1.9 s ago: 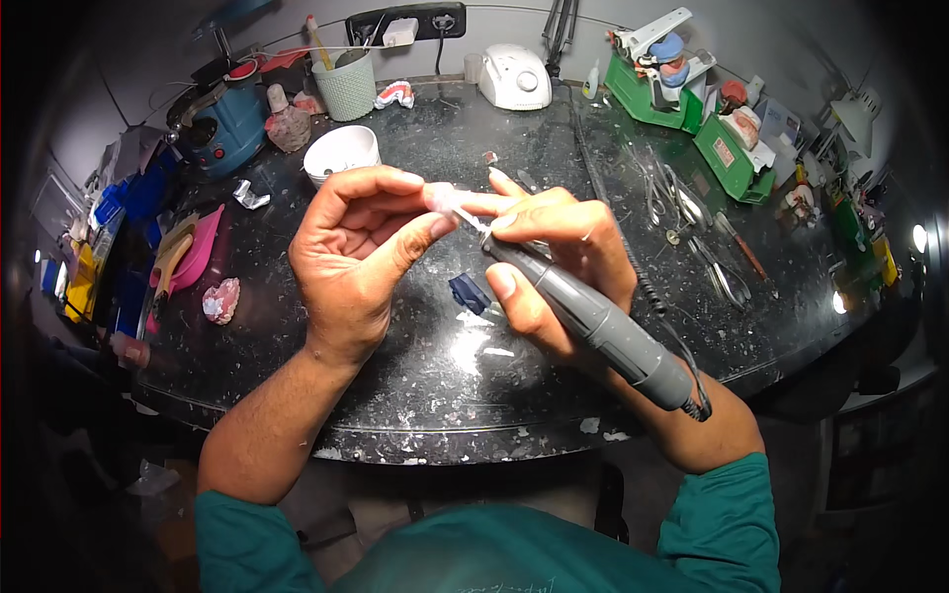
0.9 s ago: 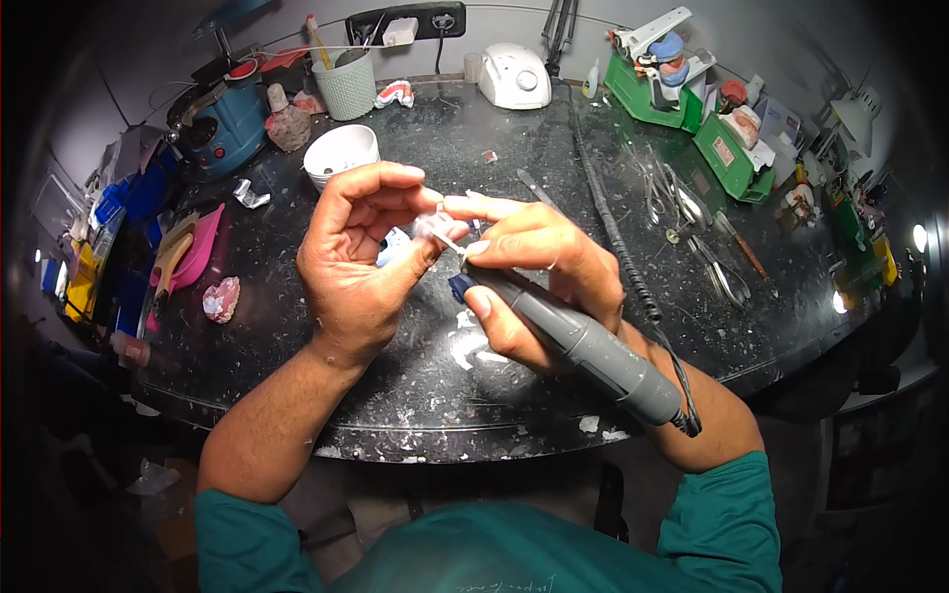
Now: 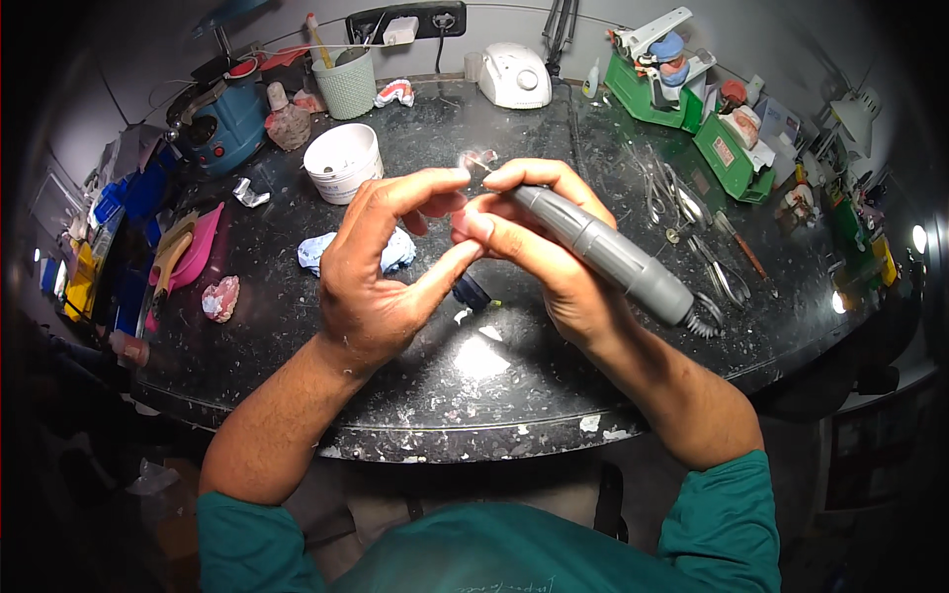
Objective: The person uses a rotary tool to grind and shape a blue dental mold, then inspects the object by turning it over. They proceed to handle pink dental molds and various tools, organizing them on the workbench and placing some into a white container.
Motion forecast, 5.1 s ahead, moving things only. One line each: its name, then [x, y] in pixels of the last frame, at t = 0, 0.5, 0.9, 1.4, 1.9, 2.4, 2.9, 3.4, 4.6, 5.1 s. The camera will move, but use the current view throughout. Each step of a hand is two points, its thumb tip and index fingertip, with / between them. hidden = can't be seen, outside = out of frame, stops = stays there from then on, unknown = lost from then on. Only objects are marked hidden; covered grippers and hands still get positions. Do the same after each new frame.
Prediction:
gray rotary handpiece: [601, 249] [619, 277] [590, 318] [625, 277] [574, 266] [573, 256] [576, 262] [568, 307] [586, 268] [573, 307]
small pink partial denture: [461, 225] [457, 202] [435, 208] [450, 199] [475, 196] [486, 194] [484, 196] [471, 214] hidden hidden
blue horseshoe-shaped lower dental cast: [397, 249] [397, 249] [397, 249] [397, 249] [397, 249] [397, 249] [377, 257] [442, 228] [458, 267] [448, 262]
blue upper dental cast: [314, 252] [314, 252] [314, 252] [314, 252] [314, 252] [333, 224] [335, 231] stops
left hand: [471, 248]/[455, 176] [450, 219]/[444, 182] [437, 229]/[421, 202] [439, 222]/[434, 184] [437, 182]/[451, 192] [335, 257]/[330, 220] [393, 264]/[416, 211] [402, 174]/[465, 196] [425, 212]/[452, 171] [408, 220]/[439, 156]
right hand: [483, 226]/[493, 180] [518, 217]/[517, 170] [491, 275]/[505, 229] [517, 209]/[530, 156] [490, 212]/[495, 176] [494, 211]/[494, 170] [496, 210]/[498, 175] [486, 233]/[481, 208] [466, 244]/[478, 207] [464, 281]/[473, 216]

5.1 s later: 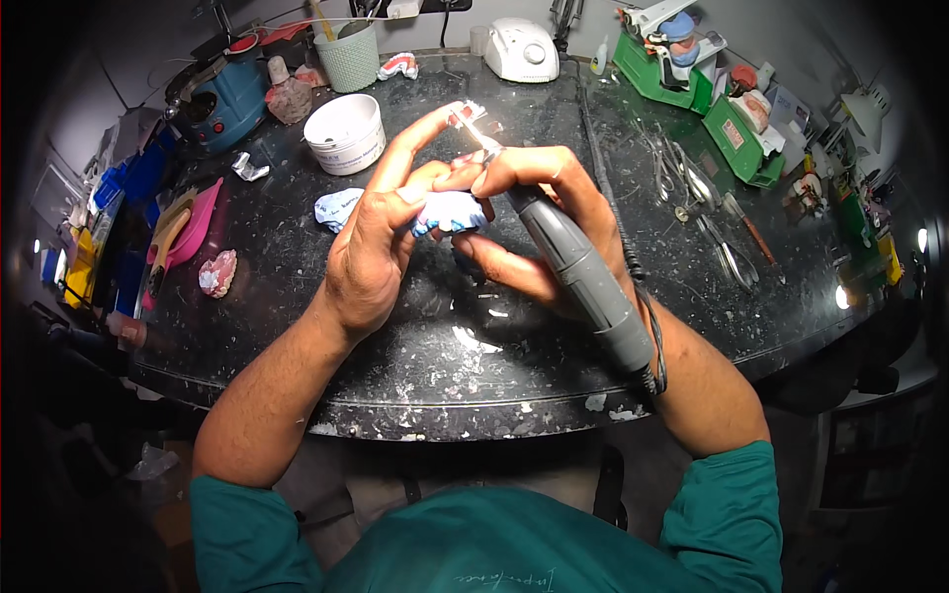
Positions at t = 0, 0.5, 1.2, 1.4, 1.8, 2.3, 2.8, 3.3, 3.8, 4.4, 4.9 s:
gray rotary handpiece: [583, 277] [580, 262] [586, 244] [581, 255] [570, 278] [576, 303] [553, 313] [605, 125] [574, 132] [584, 141] [600, 154]
blue horseshoe-shaped lower dental cast: [451, 215] [449, 199] [464, 196] [464, 198] [459, 208] [436, 243] [428, 257] [468, 212] [480, 202] [551, 126] [514, 121]
blue upper dental cast: [337, 208] [337, 208] [337, 208] [337, 208] [337, 208] [337, 208] [337, 208] [337, 208] [337, 208] [340, 210] [390, 162]
left hand: [410, 183]/[444, 123] [411, 177]/[467, 151] [431, 187]/[494, 161] [435, 192]/[495, 159] [440, 200]/[476, 172] [404, 198]/[459, 183] [402, 215]/[446, 216] [447, 164]/[466, 186] [467, 179]/[459, 167] [333, 237]/[365, 176] [365, 132]/[438, 149]
right hand: [469, 249]/[479, 179] [476, 211]/[485, 162] [485, 196]/[505, 141] [483, 201]/[503, 144] [468, 236]/[486, 166] [447, 289]/[472, 205] [438, 310]/[458, 232] [603, 154]/[626, 179] [575, 140]/[614, 151] [570, 115]/[542, 116] [568, 111]/[514, 108]

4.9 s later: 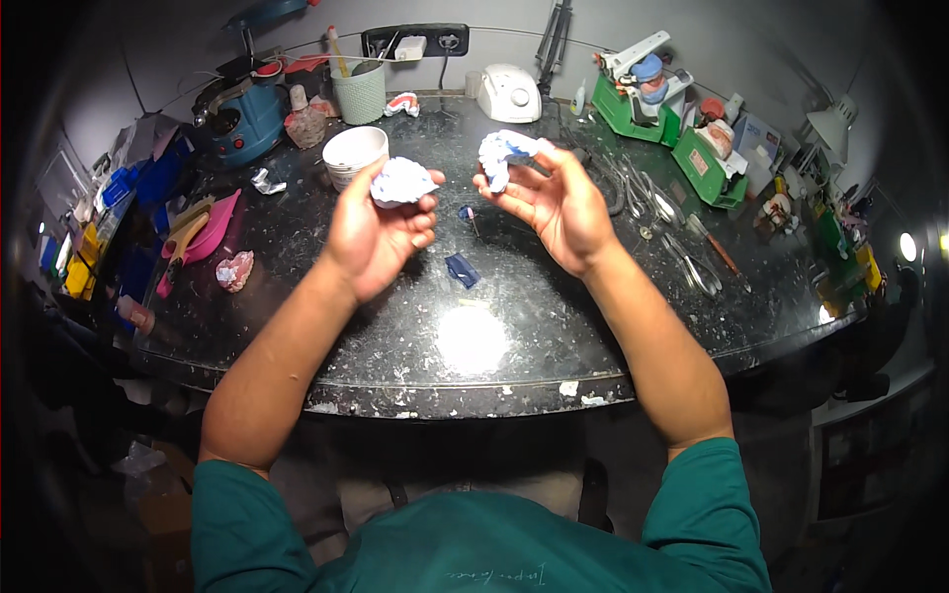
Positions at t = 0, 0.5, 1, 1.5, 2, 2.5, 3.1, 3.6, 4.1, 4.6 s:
blue horseshoe-shaped lower dental cast: [501, 154] [447, 199] [448, 203] [451, 194] [475, 214] [469, 224] [471, 219] [475, 221] stops
blue upper dental cast: [402, 182] [427, 200] [429, 204] [436, 189] [468, 185] [462, 194] [465, 190] [468, 191] stops
left hand: [383, 157]/[440, 175] [400, 171]/[455, 158] [409, 179]/[445, 174] [464, 211]/[458, 181] [456, 240]/[454, 166] [450, 240]/[452, 170] [457, 252]/[452, 167] [461, 244]/[463, 166] [457, 244]/[458, 165] [467, 246]/[460, 163]
right hand: [543, 146]/[501, 145] [447, 248]/[460, 162] [452, 247]/[455, 168] [464, 240]/[452, 172] [474, 240]/[477, 165] [475, 246]/[482, 173] [475, 241]/[488, 169] stops

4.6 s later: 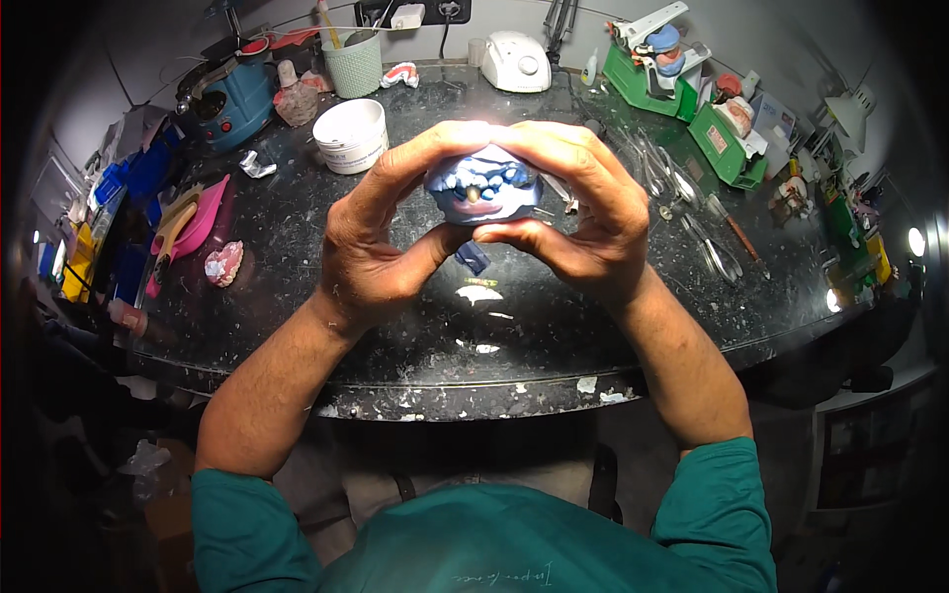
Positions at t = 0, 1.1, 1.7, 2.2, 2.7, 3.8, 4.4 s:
small pink partial denture: [474, 205] hidden [493, 259] [501, 245] [505, 258] hidden hidden
blue horseshoe-shaped lower dental cast: [489, 205] [511, 211] [521, 261] [521, 256] [535, 272] [485, 304] [543, 364]
blue upper dental cast: [480, 169] [495, 172] [494, 204] [502, 193] [512, 208] [487, 237] [482, 276]
left hand: [474, 231]/[465, 135] [485, 256]/[476, 147] [483, 267]/[481, 142] [484, 291]/[470, 152] [495, 343]/[469, 160] [492, 308]/[431, 152] [503, 282]/[428, 192]
right hand: [490, 229]/[504, 142] [491, 238]/[519, 150] [477, 307]/[525, 151] [493, 319]/[533, 151] [494, 356]/[541, 162] [483, 320]/[532, 181] [474, 258]/[510, 205]

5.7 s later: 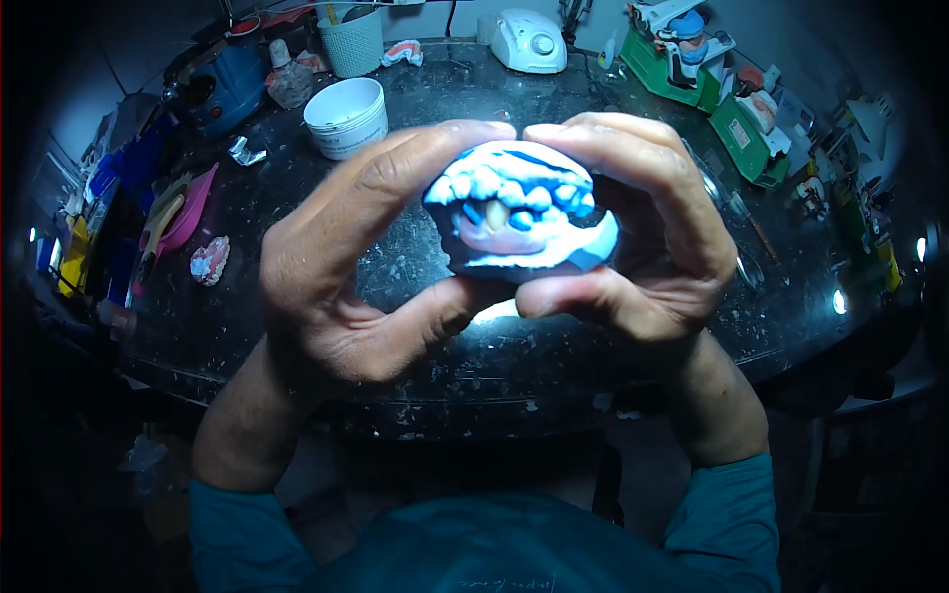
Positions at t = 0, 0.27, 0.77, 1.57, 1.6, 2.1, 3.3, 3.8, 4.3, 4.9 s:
small pink partial denture: [498, 233] [522, 263] [536, 295] [535, 336] [536, 339] [534, 322] [429, 154] hidden hidden hidden
blue horseshoe-shaped lower dental cast: [534, 249] [538, 279] [523, 308] [554, 335] [556, 337] [537, 326] [439, 161] [426, 196] [430, 208] [415, 208]
blue upper dental cast: [510, 176] [513, 196] [505, 229] [522, 258] [524, 261] [504, 259] [430, 132] [420, 177] [417, 192] [402, 188]
small blue articulating paper scrap: hidden hidden hidden hidden hidden hidden [485, 180] [483, 176] [476, 177] [458, 229]
left hand: [476, 305]/[470, 139] [492, 328]/[477, 146] [510, 321]/[505, 266] [535, 335]/[511, 152] [536, 335]/[508, 150] [516, 335]/[511, 155] [431, 192]/[431, 110] [426, 222]/[427, 160] [425, 214]/[423, 173] [416, 211]/[412, 174]
right hand: [522, 352]/[554, 135] [535, 392]/[551, 153] [534, 412]/[537, 165] [516, 435]/[562, 176] [516, 437]/[562, 177] [533, 438]/[531, 158] [525, 162]/[522, 148] [489, 172]/[496, 164] [486, 172]/[486, 174] [634, 88]/[627, 84]

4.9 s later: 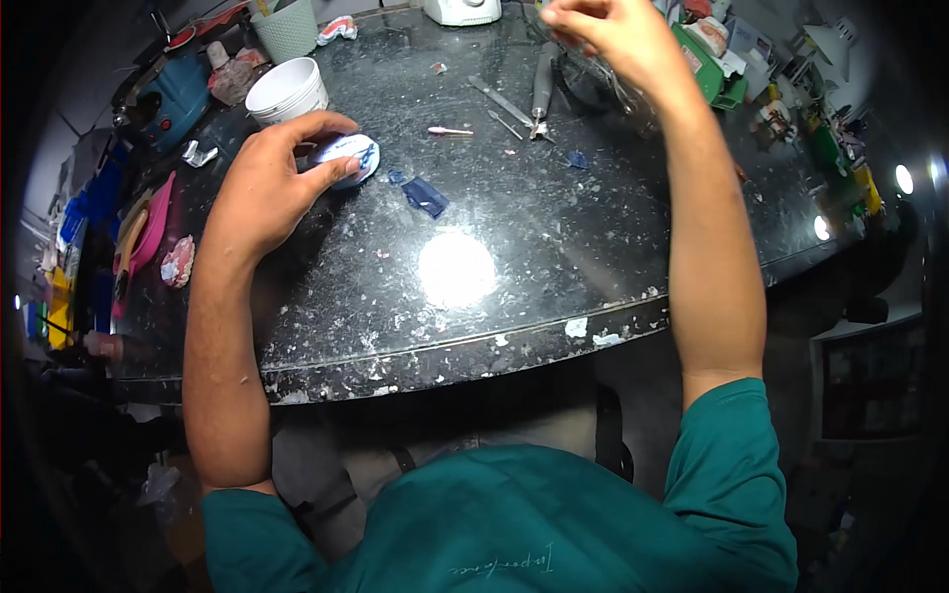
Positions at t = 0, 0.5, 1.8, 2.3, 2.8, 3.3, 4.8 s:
blue horseshoe-shaped lower dental cast: [357, 168] [353, 170] [348, 175] [346, 174] [359, 169] [342, 125] [371, 106]
blue upper dental cast: [342, 151] [340, 155] [342, 150] [340, 149] [345, 153] [328, 103] [352, 98]
dark blue articulating paper piece: [577, 159] [559, 160] [368, 165] [362, 160] [346, 122] [328, 77] [352, 59]
left hand: [358, 169]/[351, 137] [350, 171]/[337, 135] [347, 160]/[340, 134] [343, 160]/[336, 134] [355, 180]/[350, 130] [342, 113]/[338, 88] [316, 94]/[347, 79]
right hand: [561, 17]/[555, 16] [572, 152]/[571, 156] [376, 155]/[391, 137] [366, 161]/[387, 133] [396, 124]/[408, 113] [357, 143]/[351, 58] [383, 129]/[370, 52]

